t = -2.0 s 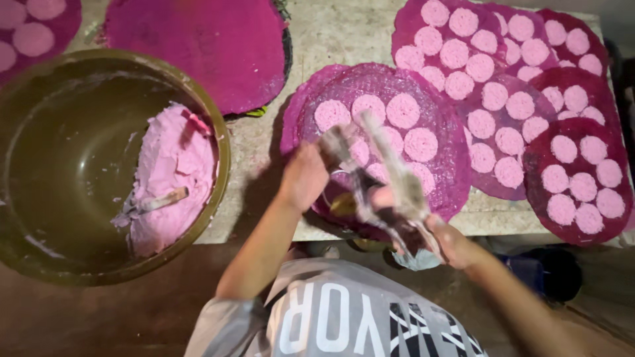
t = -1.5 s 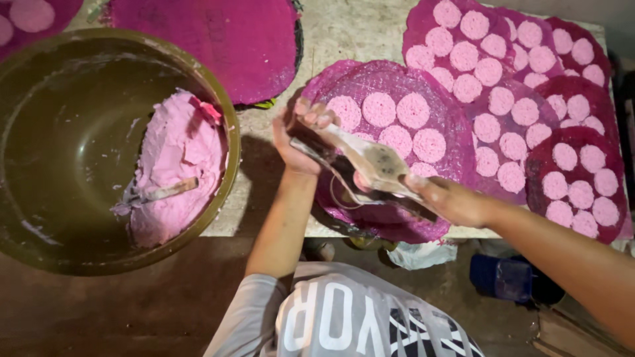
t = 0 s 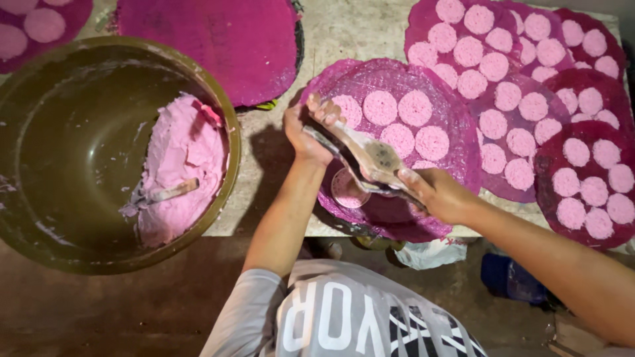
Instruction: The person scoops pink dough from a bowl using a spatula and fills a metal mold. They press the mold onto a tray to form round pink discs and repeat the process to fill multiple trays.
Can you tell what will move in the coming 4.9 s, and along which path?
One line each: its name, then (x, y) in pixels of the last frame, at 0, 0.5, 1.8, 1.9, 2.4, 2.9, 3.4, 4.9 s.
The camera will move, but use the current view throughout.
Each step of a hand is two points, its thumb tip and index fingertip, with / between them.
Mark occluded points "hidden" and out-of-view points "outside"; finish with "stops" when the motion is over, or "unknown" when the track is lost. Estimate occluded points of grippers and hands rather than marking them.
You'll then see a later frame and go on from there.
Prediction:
metal dough press: (367, 163) (391, 184) (240, 52) stops
white ring mold: (350, 187) (351, 195) (278, 187) (290, 188) (282, 196) (282, 196) (282, 196) (268, 210)
purple mesh sheet with nine discs: (387, 145) (387, 145) (419, 137) (418, 137) (396, 140) (408, 147) (506, 159) (546, 187)
purple mesh sheet: hidden hidden hidden hidden hidden hidden (409, 164) (423, 175)
left hand: (296, 101)/(309, 108) (341, 190)/(333, 149) (283, 194)/(268, 164) (297, 187)/(290, 159) (337, 155)/(324, 127) (336, 154)/(334, 136) (451, 120)/(461, 113) (260, 213)/(240, 203)
right hand: (399, 172)/(403, 198) (449, 230)/(410, 205) (331, 89)/(349, 52) (412, 95)/(434, 71) (468, 116)/(473, 110) (496, 119)/(498, 117) (613, 159)/(618, 155) (377, 197)/(372, 176)

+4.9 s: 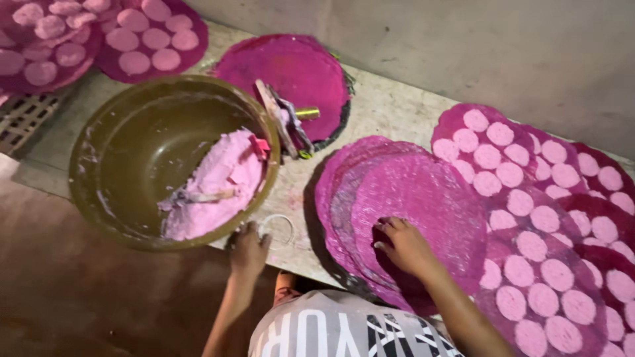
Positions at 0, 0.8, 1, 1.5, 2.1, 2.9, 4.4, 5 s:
metal dough press: (286, 119) (347, 92) (432, 154) (405, 197) (391, 200) (397, 194) (256, 222) (67, 182)
white ring mold: (277, 232) (357, 222) (386, 216) (367, 208) stops
wooden spatula: (206, 197) (206, 197) (206, 197) (206, 197) (206, 197) (206, 197) (206, 197) (171, 178)
left hand: (268, 236)/(254, 222) (343, 214)/(341, 203) (375, 206)/(375, 198) (366, 140)/(373, 150) (353, 153)/(355, 166) (360, 148)/(359, 160) (238, 249)/(256, 235) (91, 181)/(74, 170)
right hand: (376, 244)/(376, 224) (361, 151)/(365, 138) (448, 204)/(436, 205) (435, 208)/(419, 238) (415, 207)/(421, 234) (422, 207)/(426, 223) (331, 166)/(319, 153) (177, 189)/(188, 177)

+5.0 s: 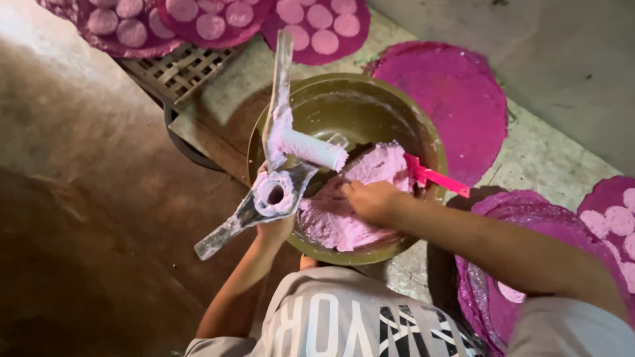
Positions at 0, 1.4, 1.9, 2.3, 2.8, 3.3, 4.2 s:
metal dough press: (276, 178) (341, 178) (335, 173) (324, 173) (318, 167) (320, 175) (325, 177)
wooden spatula: (342, 193) (435, 167) (423, 186) (442, 184) (464, 176) (449, 189) (420, 192)
left hand: (296, 186)/(288, 171) (356, 201)/(353, 159) (351, 189)/(343, 145) (340, 186)/(328, 142) (337, 178)/(334, 157) (334, 187)/(325, 149) (338, 176)/(338, 158)
right hand: (346, 208)/(354, 196) (426, 189)/(399, 177) (399, 195)/(400, 188) (417, 196)/(415, 187) (463, 196)/(436, 175) (444, 202)/(436, 190) (391, 199)/(387, 190)

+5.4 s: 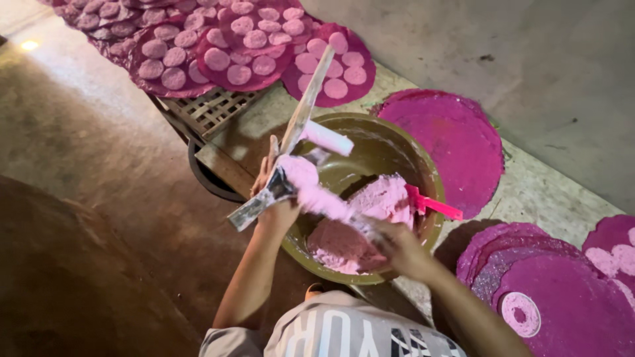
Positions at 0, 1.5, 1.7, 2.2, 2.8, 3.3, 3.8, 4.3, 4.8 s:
metal dough press: (288, 169) (489, 315) outside (593, 351) (571, 316) (586, 319) (614, 342) outside outside
white ring mold: (520, 314) (520, 314) (520, 314) (520, 314) (520, 314) (520, 314) (520, 314) (567, 327) outside
purple mesh sheet: (561, 307) (561, 307) (561, 307) (561, 307) (561, 307) (561, 307) (561, 307) (561, 307) outside
wooden spatula: (352, 218) (343, 230) stops
left hand: (306, 171)/(294, 153) (476, 342)/(484, 313) outside outside/(627, 335) (541, 225)/(549, 241) (556, 226)/(578, 245) (511, 297)/(523, 265) (516, 344)/(544, 291) (505, 250)/(498, 236)
right hand: (381, 240)/(362, 213) outside outside outside outside outside outside outside outside

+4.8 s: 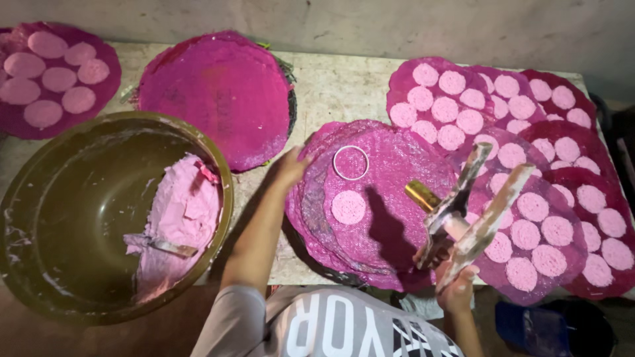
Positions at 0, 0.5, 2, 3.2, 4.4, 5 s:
metal dough press: (461, 223) (455, 221) (360, 194) (364, 178) (480, 213) (331, 353)
white ring mold: (350, 163) (350, 163) (350, 163) (350, 163) (331, 164) (321, 158)
purple mesh sheet: (387, 193) (384, 184) (376, 169) stops
left hand: (312, 154)/(305, 144) (319, 220)/(297, 182) (289, 137)/(303, 151) (302, 121)/(313, 134) (347, 190)/(336, 130) (326, 350)/(341, 318)
right hand: (476, 272)/(435, 240) (472, 267)/(447, 248) (391, 200)/(402, 236) (394, 185)/(401, 210) (492, 265)/(456, 252) outside/(389, 311)

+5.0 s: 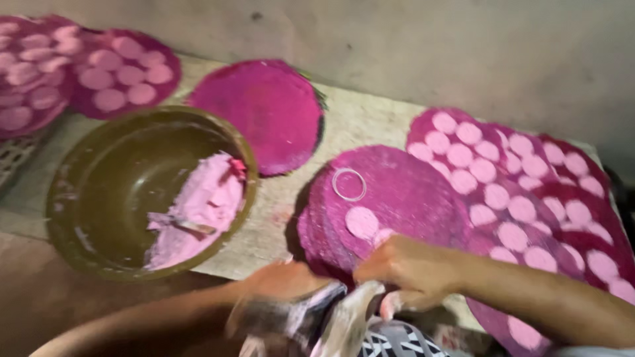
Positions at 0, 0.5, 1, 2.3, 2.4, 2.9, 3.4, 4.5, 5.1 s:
metal dough press: (322, 315) (121, 269) (32, 218) (84, 210) (94, 202) (98, 198) (73, 207) (77, 206) (47, 184)
wooden spatula: (190, 226) (190, 226) (189, 218) (217, 160) (210, 167) (203, 183) (212, 163) (221, 175) (142, 177)
left hand: (318, 319)/(337, 298) (102, 284)/(123, 268) (59, 220)/(47, 208) (93, 213)/(71, 179) (107, 211)/(101, 189) (120, 220)/(88, 175) (95, 208)/(91, 189) (101, 204)/(73, 171) (65, 178)/(58, 172)
right hand: (382, 322)/(380, 289) (221, 256)/(232, 242) (172, 240)/(174, 214) (155, 175)/(153, 168) (143, 183)/(132, 178) (116, 200)/(113, 190) (143, 180)/(132, 176) (142, 185)/(136, 181) (139, 193)/(106, 171)

